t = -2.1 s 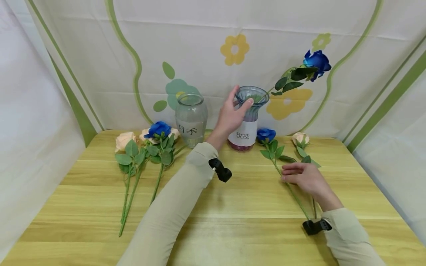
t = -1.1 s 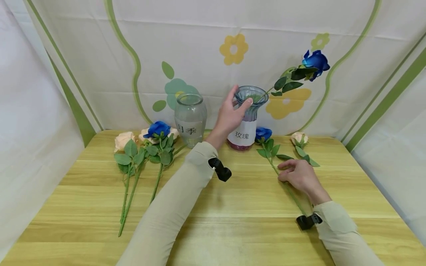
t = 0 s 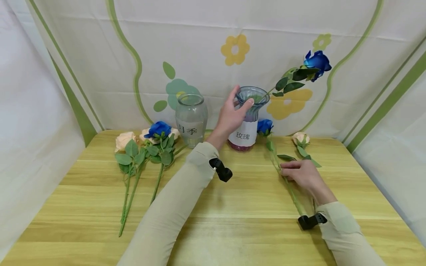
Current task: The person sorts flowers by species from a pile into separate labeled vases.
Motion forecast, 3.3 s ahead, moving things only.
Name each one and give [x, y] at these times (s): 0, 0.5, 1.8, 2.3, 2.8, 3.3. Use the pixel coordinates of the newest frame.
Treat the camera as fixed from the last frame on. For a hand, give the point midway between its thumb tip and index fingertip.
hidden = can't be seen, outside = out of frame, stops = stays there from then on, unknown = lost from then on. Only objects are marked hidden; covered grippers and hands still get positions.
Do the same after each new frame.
blue rose with green leaves: [276, 159] [291, 144] [352, 121] [360, 109] [364, 103] [352, 93]
right hand: [282, 169] [288, 154] [315, 122] [321, 108] [324, 99] [312, 92]

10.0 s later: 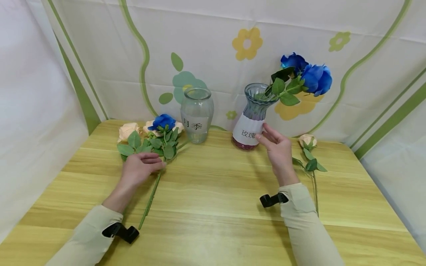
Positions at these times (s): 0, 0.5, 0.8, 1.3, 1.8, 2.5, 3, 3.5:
blue rose with green leaves: [164, 153] [165, 152] [163, 146] [160, 134] [156, 119] [152, 96] [159, 84] [170, 69]
left hand: [161, 160] [163, 162] [162, 155] [163, 144] [161, 127] [172, 101] [180, 85] [193, 70]

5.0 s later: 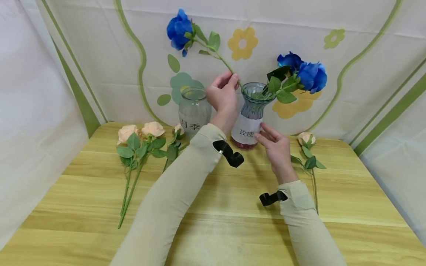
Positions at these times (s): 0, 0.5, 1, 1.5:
blue rose with green leaves: [216, 54] [225, 56] [224, 58] [226, 59]

